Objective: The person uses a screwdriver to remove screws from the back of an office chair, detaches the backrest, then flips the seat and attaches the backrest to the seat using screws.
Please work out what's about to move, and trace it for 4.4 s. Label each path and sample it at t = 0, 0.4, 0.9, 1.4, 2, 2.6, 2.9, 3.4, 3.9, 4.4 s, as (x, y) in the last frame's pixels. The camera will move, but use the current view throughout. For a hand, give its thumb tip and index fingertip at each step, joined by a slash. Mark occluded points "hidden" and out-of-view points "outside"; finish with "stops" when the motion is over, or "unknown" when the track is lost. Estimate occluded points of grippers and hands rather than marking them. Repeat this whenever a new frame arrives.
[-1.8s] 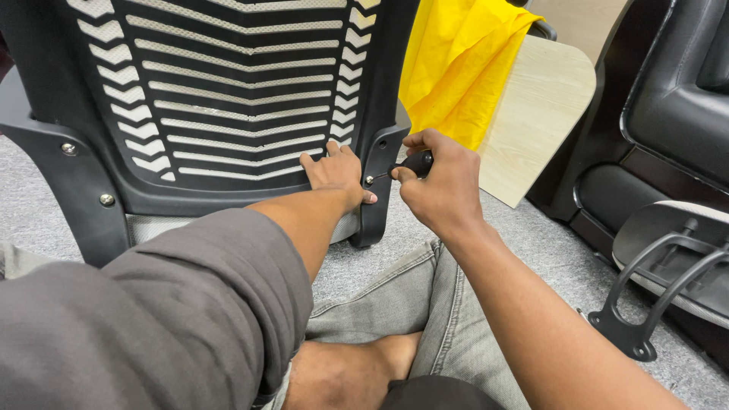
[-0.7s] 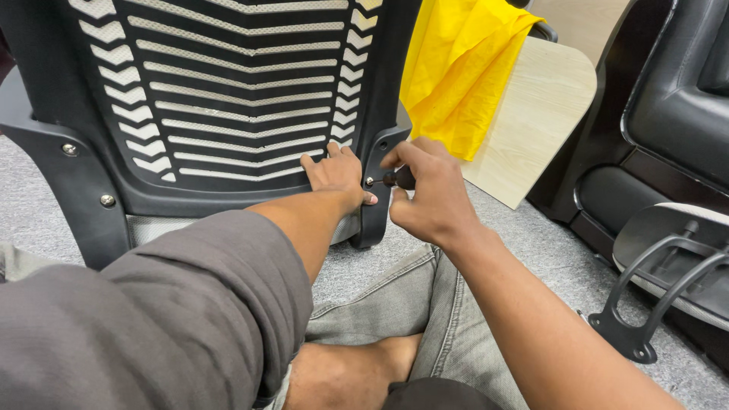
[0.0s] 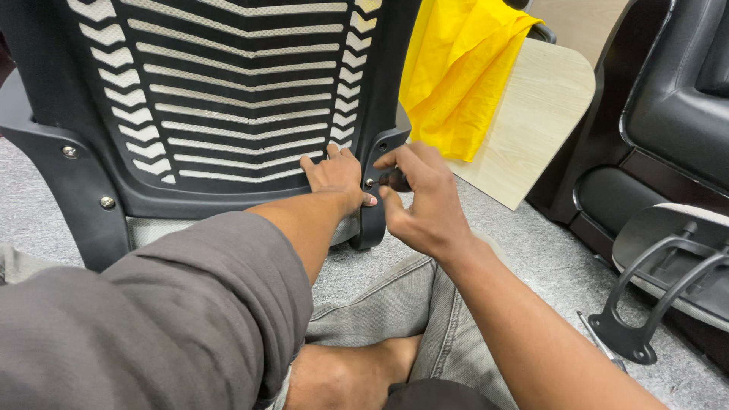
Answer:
right hand: (390, 192)/(384, 170) (398, 189)/(397, 162) (392, 178)/(402, 156) (403, 179)/(411, 153) (397, 183)/(399, 145) (402, 173)/(412, 140) (390, 183)/(401, 150) (392, 173)/(418, 156) (404, 168)/(419, 153) (408, 172)/(417, 150)

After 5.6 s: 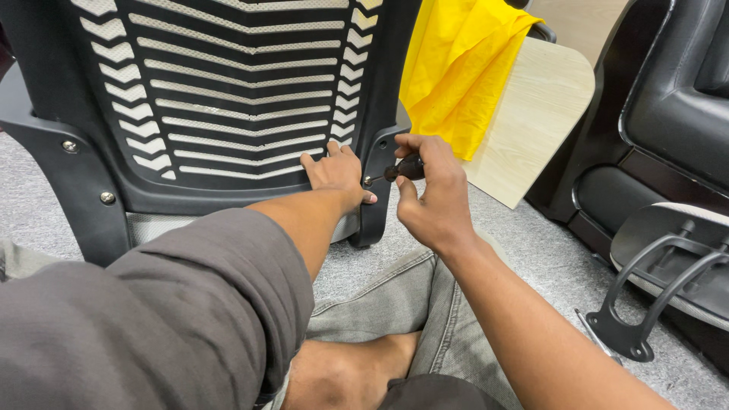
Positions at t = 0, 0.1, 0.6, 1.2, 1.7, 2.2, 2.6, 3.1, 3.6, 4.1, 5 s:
black-handled screwdriver: (396, 172) (396, 170) (404, 169) (399, 172) (391, 173) (398, 164) (399, 217) (410, 206) (428, 225) (419, 230) (410, 234)
right hand: (403, 179)/(400, 139) (400, 177)/(397, 141) (385, 162)/(425, 148) (393, 172)/(396, 139) (392, 178)/(400, 148) (391, 152)/(401, 143) (402, 216)/(378, 187) (423, 183)/(427, 161) (446, 177)/(439, 172) (378, 183)/(386, 190) (367, 187)/(379, 198)

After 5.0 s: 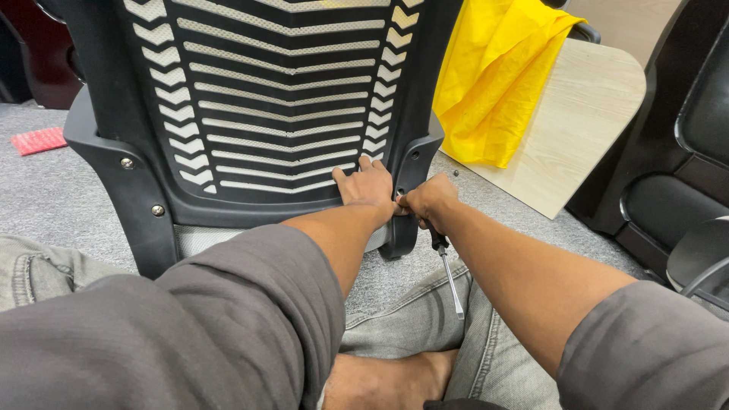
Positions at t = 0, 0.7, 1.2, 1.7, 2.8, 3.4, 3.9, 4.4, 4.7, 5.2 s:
black-handled screwdriver: (441, 246) (480, 240) (560, 259) (619, 331) (547, 255) (437, 187) (433, 188) (428, 191) (425, 192) (421, 194)
metal screw: (400, 198) (430, 183) (503, 199) (547, 278) hidden hidden hidden hidden hidden hidden
left hand: (407, 213)/(371, 175) (407, 215)/(369, 175) (406, 214)/(369, 175) (405, 213)/(367, 175) (407, 213)/(369, 176) (405, 210)/(373, 180) (407, 215)/(379, 191) (343, 196)/(328, 182) (231, 188)/(217, 177) (173, 213)/(150, 211)
right hand: (397, 197)/(409, 208) (434, 186)/(436, 194) (509, 202)/(508, 214) (552, 281)/(556, 292) (488, 207)/(495, 202) (375, 154)/(380, 117) (370, 156)/(380, 120) stops

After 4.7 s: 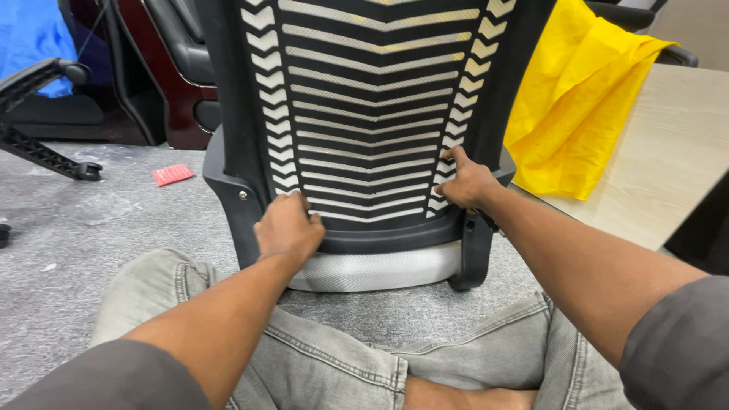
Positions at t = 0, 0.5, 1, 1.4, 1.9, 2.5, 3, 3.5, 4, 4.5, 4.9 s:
black-handled screwdriver: (493, 225) (489, 227) (495, 225) (497, 223) (496, 226) (494, 228) (486, 228) (488, 229) (490, 228) (516, 242) (605, 236)
metal screw: hidden hidden hidden hidden hidden (428, 191) (434, 189) (435, 190) (436, 195) (462, 198) (544, 181)
left hand: (314, 216)/(304, 206) (267, 236)/(250, 233) (263, 237)/(254, 237) (258, 236)/(245, 236) (347, 212)/(345, 215) (422, 187)/(425, 188) (429, 188)/(429, 181) (412, 214)/(413, 182) (412, 243)/(403, 195) (413, 234)/(404, 203) (409, 232)/(402, 208)
right hand: (438, 189)/(448, 157) (437, 193)/(446, 159) (440, 195)/(444, 161) (441, 195)/(444, 161) (440, 196)/(443, 160) (430, 185)/(447, 164) (431, 193)/(447, 162) (434, 188)/(450, 162) (437, 190)/(448, 164) (460, 197)/(462, 190) (535, 184)/(539, 183)

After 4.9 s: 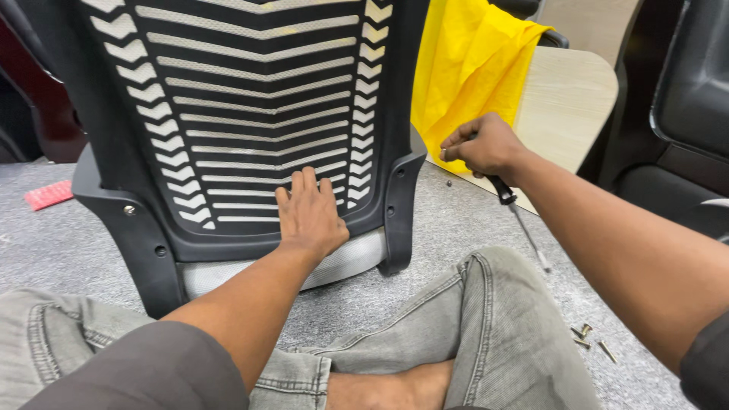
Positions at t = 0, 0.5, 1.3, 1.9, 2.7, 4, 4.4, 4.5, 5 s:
black-handled screwdriver: (508, 199) (621, 308) (596, 312) (574, 261) (560, 302) hidden hidden hidden hidden
black slatted chair backrest: (270, 112) (270, 112) (270, 112) (270, 112) (270, 112) (271, 90) stops
left hand: (333, 221)/(322, 197) (330, 220)/(321, 200) (330, 220)/(318, 196) (329, 218)/(318, 199) (331, 219)/(320, 200) (174, 150)/(118, 121) (132, 165)/(105, 128) (139, 173)/(122, 134) (139, 184)/(119, 144)
right hand: (445, 158)/(449, 156) (551, 269)/(543, 272) (597, 265)/(594, 268) (617, 242)/(621, 263) (559, 305)/(566, 299) (388, 90)/(406, 61) (393, 120)/(395, 95) (395, 134)/(395, 106) (392, 151)/(397, 120)

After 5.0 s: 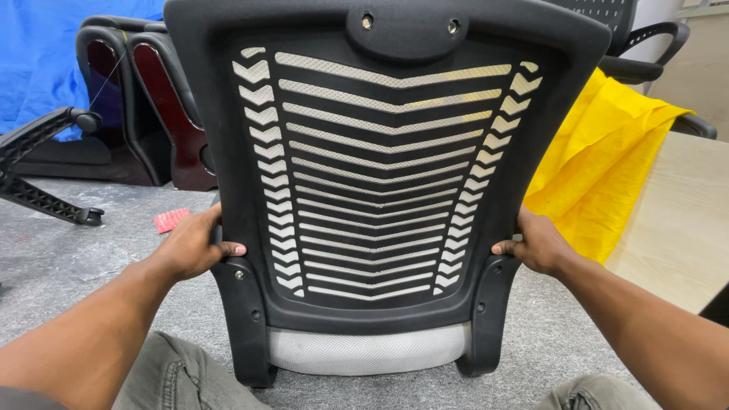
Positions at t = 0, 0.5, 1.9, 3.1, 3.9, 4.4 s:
black slatted chair backrest: (384, 177) (388, 171) (386, 119) (388, 134) (514, 158) (678, 136)
left hand: (244, 252)/(237, 210) (247, 239)/(238, 200) (247, 190)/(241, 166) (252, 169)/(242, 166) (375, 185)/(366, 181) (488, 163)/(480, 158)
right hand: (494, 249)/(503, 215) (492, 245)/(505, 204) (500, 195)/(509, 150) (521, 171)/(504, 182) (674, 206)/(645, 213) outside

